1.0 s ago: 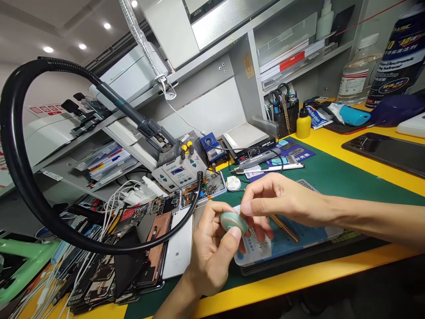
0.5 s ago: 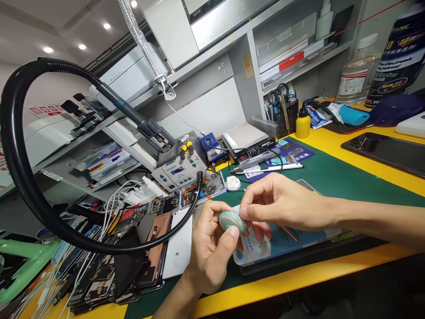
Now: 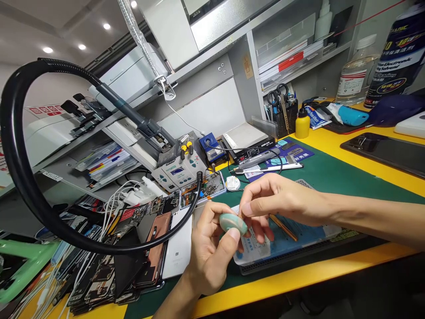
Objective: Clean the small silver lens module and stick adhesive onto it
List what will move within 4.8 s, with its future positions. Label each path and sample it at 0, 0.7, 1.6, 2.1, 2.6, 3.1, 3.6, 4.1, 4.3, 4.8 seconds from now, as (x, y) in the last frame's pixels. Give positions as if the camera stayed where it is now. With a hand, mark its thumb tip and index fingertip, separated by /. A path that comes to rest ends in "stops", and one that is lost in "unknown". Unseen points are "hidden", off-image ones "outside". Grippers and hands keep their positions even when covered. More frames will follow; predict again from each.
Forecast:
mint green tape spool: (232, 223) (233, 225) (232, 221) (232, 222) (231, 222) (233, 225) (231, 224) (229, 223) (229, 223) (223, 208)
left hand: (238, 230)/(235, 221) (238, 230)/(236, 226) (240, 223)/(243, 223) (240, 225)/(242, 226) (239, 226)/(241, 229) (243, 225)/(242, 229) (241, 226)/(241, 229) (239, 224)/(238, 228) (237, 219)/(238, 225) (231, 206)/(231, 207)
right hand: (245, 214)/(248, 222) (245, 217)/(248, 222) (245, 217)/(245, 222) (243, 217)/(248, 223) (243, 215)/(245, 221) (241, 217)/(245, 222) (242, 219)/(245, 224) (243, 212)/(245, 216) (242, 183)/(250, 187) (256, 208)/(272, 204)

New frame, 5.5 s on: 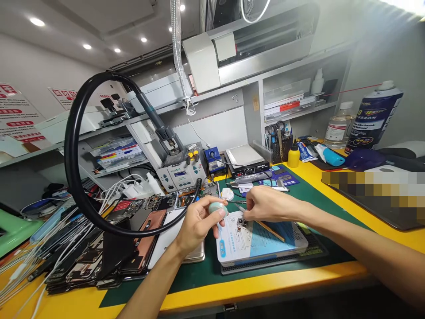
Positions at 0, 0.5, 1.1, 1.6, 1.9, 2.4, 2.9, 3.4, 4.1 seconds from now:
mint green tape spool: (218, 210) (217, 210) (218, 213) (211, 204) (217, 212) (199, 226) (199, 205) (203, 195) (200, 202)
gold-handled craft knife: (267, 228) (263, 219) (254, 174) (255, 172) (261, 170) (250, 175) (225, 202) (234, 202) (234, 202)
metal tweezers: hidden hidden hidden hidden hidden hidden hidden (230, 200) (243, 178)
left hand: (226, 209)/(227, 206) (225, 208)/(226, 203) (229, 215)/(228, 208) (220, 206)/(222, 202) (227, 213)/(225, 208) (210, 219)/(210, 216) (206, 195)/(210, 191) (209, 188)/(212, 186) (207, 196)/(210, 191)
right hand: (247, 216)/(253, 216) (245, 210)/(250, 209) (250, 177)/(242, 180) (237, 179)/(238, 187) (236, 176)/(238, 186) (240, 190)/(236, 185) (230, 201)/(228, 198) (235, 202)/(230, 200) (243, 184)/(246, 183)

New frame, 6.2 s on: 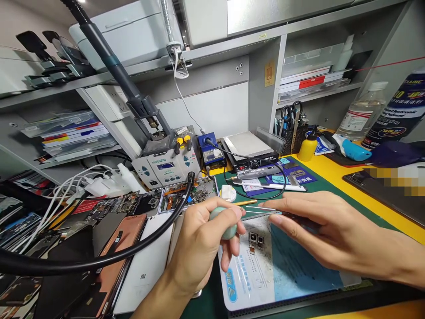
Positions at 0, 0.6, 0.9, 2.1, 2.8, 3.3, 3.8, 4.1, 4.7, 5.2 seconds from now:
mint green tape spool: (224, 224) (231, 233) (233, 234) (235, 238) (236, 240) (239, 241) (240, 244) (239, 247) (238, 248) (236, 241)
metal tweezers: (269, 213) (267, 212) (268, 211) (269, 213) (268, 213) (269, 215) (268, 221) (268, 224) (268, 228) (270, 218)
left hand: (241, 208)/(244, 219) (243, 208)/(248, 218) (243, 208)/(249, 215) (248, 210)/(258, 223) (243, 208)/(255, 228) (246, 209)/(254, 226) (250, 213)/(256, 237) (253, 219)/(257, 242) (253, 218)/(258, 239) (249, 214)/(255, 230)
right hand: (277, 222)/(261, 212) (277, 221)/(260, 206) (278, 220)/(260, 204) (279, 220)/(263, 204) (278, 220)/(262, 204) (279, 221)/(262, 206) (283, 227)/(270, 226) unknown

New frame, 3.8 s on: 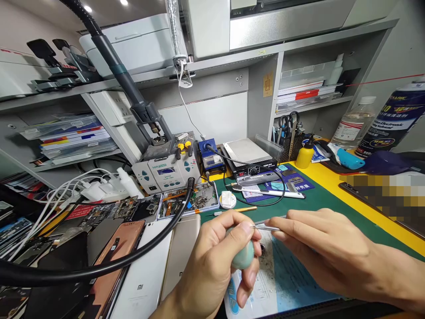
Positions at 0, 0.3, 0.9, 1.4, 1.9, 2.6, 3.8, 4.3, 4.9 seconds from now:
mint green tape spool: (242, 252) (242, 255) (241, 256) (239, 248) (230, 245) (229, 247) (245, 254) (242, 247) (241, 244)
metal tweezers: (270, 229) (270, 231) (270, 236) (271, 225) (272, 236) (272, 242) (277, 220) (282, 214) (284, 212)
left hand: (252, 220)/(258, 244) (256, 226)/(259, 250) (255, 225)/(260, 247) (252, 221)/(258, 237) (256, 231)/(260, 254) (257, 235)/(258, 260) (247, 254)/(257, 248) (262, 241)/(260, 249) (260, 233)/(259, 245)

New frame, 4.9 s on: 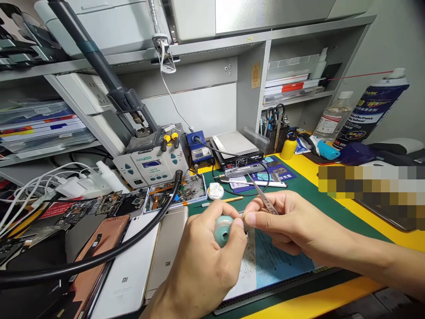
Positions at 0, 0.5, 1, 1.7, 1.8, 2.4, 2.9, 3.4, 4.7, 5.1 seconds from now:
left hand: (242, 219)/(241, 231) (245, 221)/(240, 234) (248, 223)/(243, 236) (240, 215)/(239, 224) (240, 214)/(240, 225) (242, 223)/(243, 228) (246, 215)/(242, 220) (247, 216)/(243, 227) (248, 223)/(243, 228) (240, 224)/(243, 221)
right hand: (246, 220)/(255, 228) (249, 219)/(256, 225) (247, 225)/(257, 232) (246, 217)/(256, 228) (247, 217)/(255, 228) (247, 217)/(259, 231) (246, 228)/(250, 226) (250, 225)/(260, 230) (249, 228)/(257, 237) (251, 227)/(257, 236)

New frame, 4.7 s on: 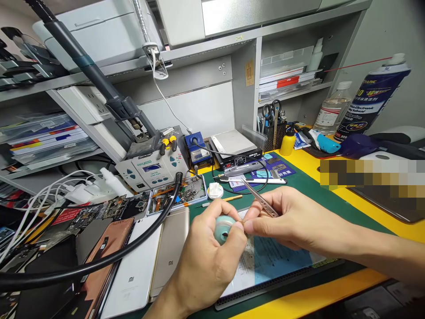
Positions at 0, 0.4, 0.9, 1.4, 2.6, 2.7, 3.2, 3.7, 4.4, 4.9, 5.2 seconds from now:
mint green tape spool: (224, 229) (227, 230) (225, 225) (228, 227) (229, 224) (228, 224) (230, 221) (226, 215) (227, 216) (230, 217) (230, 218)
metal tweezers: (262, 200) (262, 198) (261, 195) (263, 197) (261, 195) (261, 195) (261, 193) (260, 190) (261, 193) stops
left hand: (243, 221)/(239, 226) (235, 222)/(238, 220) (237, 217)/(238, 213) (242, 219)/(237, 206) (242, 224)/(238, 203) (240, 224)/(237, 202) (244, 222)/(233, 200) (241, 215)/(229, 202) (240, 215)/(230, 197) stops
right hand: (244, 226)/(252, 235) (246, 225)/(252, 233) (246, 223)/(258, 228) (244, 221)/(255, 229) (246, 220)/(255, 224) (247, 223)/(253, 223) (248, 218)/(258, 219) (246, 212)/(268, 217) (245, 217)/(255, 220) (245, 219)/(249, 221) (248, 218)/(251, 221)

